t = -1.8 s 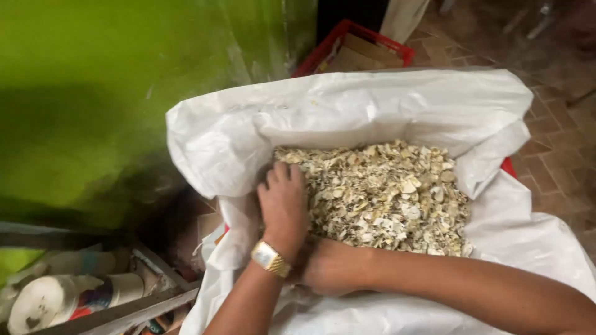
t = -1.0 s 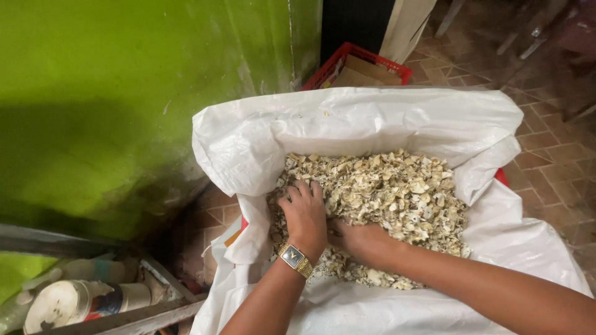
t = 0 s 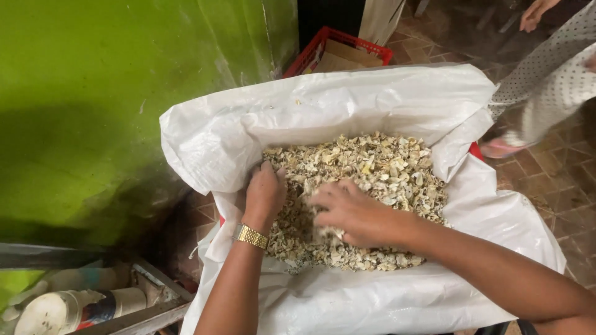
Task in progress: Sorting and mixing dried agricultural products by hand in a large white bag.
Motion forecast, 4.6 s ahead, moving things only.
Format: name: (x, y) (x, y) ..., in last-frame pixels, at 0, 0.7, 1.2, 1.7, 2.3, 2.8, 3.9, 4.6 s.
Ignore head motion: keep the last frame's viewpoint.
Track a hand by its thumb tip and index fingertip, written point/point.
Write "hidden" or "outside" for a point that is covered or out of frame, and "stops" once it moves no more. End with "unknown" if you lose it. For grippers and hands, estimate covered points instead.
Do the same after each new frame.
pile of dried beige flakes: (359, 186) (352, 190) (357, 193) (358, 195) (354, 195) (350, 200) (353, 204) (346, 203)
left hand: (281, 168)/(270, 170) (299, 175)/(286, 187) (313, 200)/(297, 193) (311, 214)/(301, 211) (312, 203)/(295, 191) (321, 193)/(315, 186) (290, 167)/(274, 165) (321, 166)/(305, 171)
right hand: (344, 228)/(321, 228) (356, 271)/(329, 236) (347, 260)/(324, 256) (348, 242)/(324, 228) (328, 241)/(310, 190) (330, 229)/(338, 189) (349, 173)/(347, 149) (318, 217)/(341, 178)

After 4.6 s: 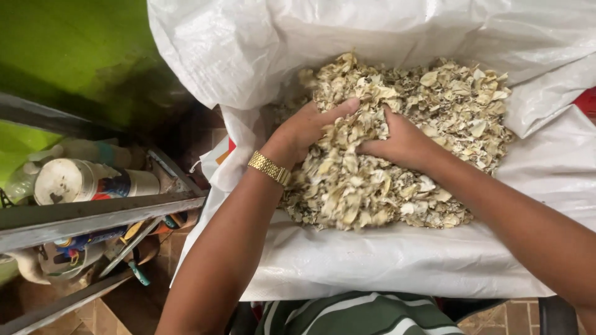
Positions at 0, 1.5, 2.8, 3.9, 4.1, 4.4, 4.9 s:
pile of dried beige flakes: (382, 144) (381, 148) (388, 152) (371, 151) (374, 154) (385, 157) (373, 156)
left hand: (367, 93)/(338, 94) (378, 94)/(336, 102) (333, 115)/(311, 84) (340, 127)/(335, 121) (339, 121)/(329, 119) (334, 114)/(296, 78) (342, 139)/(309, 152)
right hand: (346, 156)/(381, 110) (367, 118)/(394, 101) (424, 101)/(453, 87) (368, 138)/(376, 105) (373, 138)/(375, 100) (429, 114)/(461, 102) (404, 124)/(412, 141)

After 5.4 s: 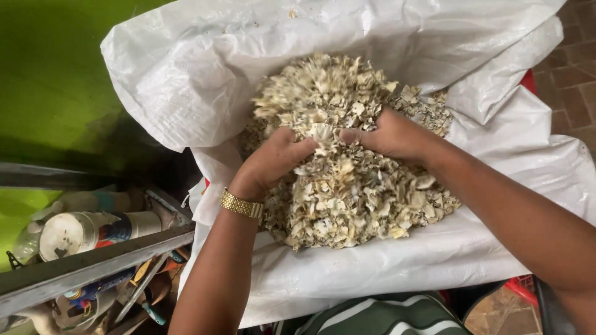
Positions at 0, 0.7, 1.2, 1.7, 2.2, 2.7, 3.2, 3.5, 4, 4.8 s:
pile of dried beige flakes: (343, 154) (344, 153) (351, 157) (337, 162) (340, 159) (345, 167) (350, 169) (343, 169) (354, 168) (349, 153)
left hand: (320, 132)/(307, 146) (310, 142)/(296, 128) (279, 116)/(258, 91) (307, 88)/(279, 97) (302, 125)/(285, 115) (290, 119)/(265, 106) (279, 105)/(251, 96) (285, 102)/(254, 90) (311, 118)/(293, 101) (321, 210)/(295, 204)
right hand: (337, 138)/(380, 155) (331, 135)/(353, 139) (390, 101)/(404, 80) (347, 73)/(353, 93) (327, 138)/(361, 153) (345, 141)/(369, 151) (360, 115)/(344, 102) (344, 182)/(328, 182) (371, 142)/(357, 122) (402, 221)/(385, 181)

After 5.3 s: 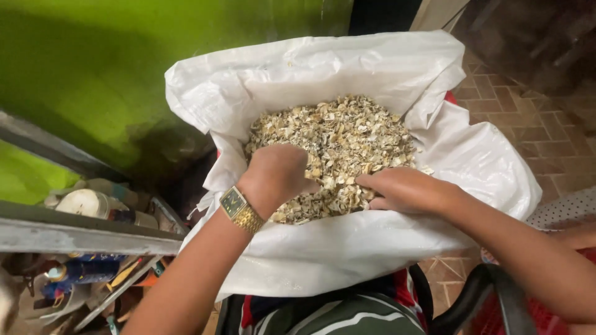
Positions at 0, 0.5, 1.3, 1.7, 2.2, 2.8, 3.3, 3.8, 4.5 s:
left hand: (319, 189)/(293, 179) (320, 216)/(303, 226) (317, 170)/(306, 161) (292, 131)/(297, 139) (290, 153)/(275, 157) (303, 172)/(286, 200) (305, 150)/(286, 174) (316, 122)/(288, 137) (299, 104)/(280, 124)
right hand: (373, 208)/(360, 189) (358, 201)/(336, 182) (339, 217)/(338, 212) (335, 202)/(319, 190) (327, 209)/(310, 199) (341, 188)/(349, 176) (318, 143)/(334, 152) (339, 138)/(341, 112) (327, 134)/(359, 150)

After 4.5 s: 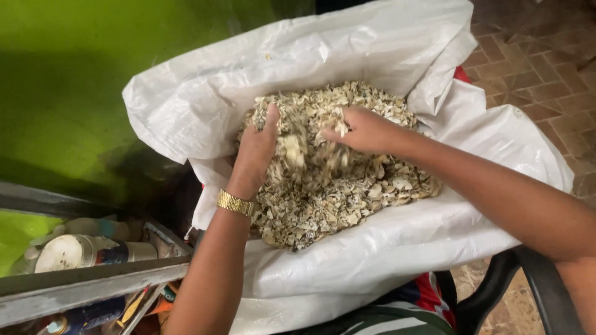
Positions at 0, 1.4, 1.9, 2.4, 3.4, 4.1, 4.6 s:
pile of dried beige flakes: (331, 163) (327, 166) (323, 156) (323, 158) (318, 166) (333, 151) (330, 154)
left hand: (280, 104)/(262, 127) (268, 121)/(270, 117) (322, 203)/(324, 203) (307, 204)/(324, 190) (287, 124)/(288, 132) (301, 136)/(301, 139) (319, 159)/(316, 164)
right hand: (318, 132)/(357, 145) (314, 140)/(291, 132) (344, 160)/(320, 117) (332, 135)/(331, 127) (314, 156)/(326, 151) (316, 211)/(324, 216) (358, 158)/(348, 159)

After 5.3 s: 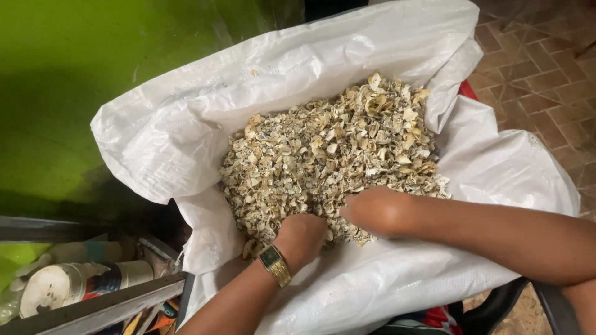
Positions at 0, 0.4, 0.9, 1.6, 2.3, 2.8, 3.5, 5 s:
left hand: (308, 239)/(305, 246) (313, 182)/(322, 188) (314, 165)/(307, 174) (296, 156)/(302, 163) (333, 216)/(335, 217) (352, 236)/(348, 216) (311, 160)/(276, 128) (279, 150)/(278, 161)
right hand: (367, 214)/(367, 215) (337, 205)/(332, 212) (337, 143)/(346, 154) (340, 174)/(331, 179) (380, 221)/(365, 214) (365, 225)/(366, 180) (301, 147)/(319, 116) (351, 123)/(359, 131)

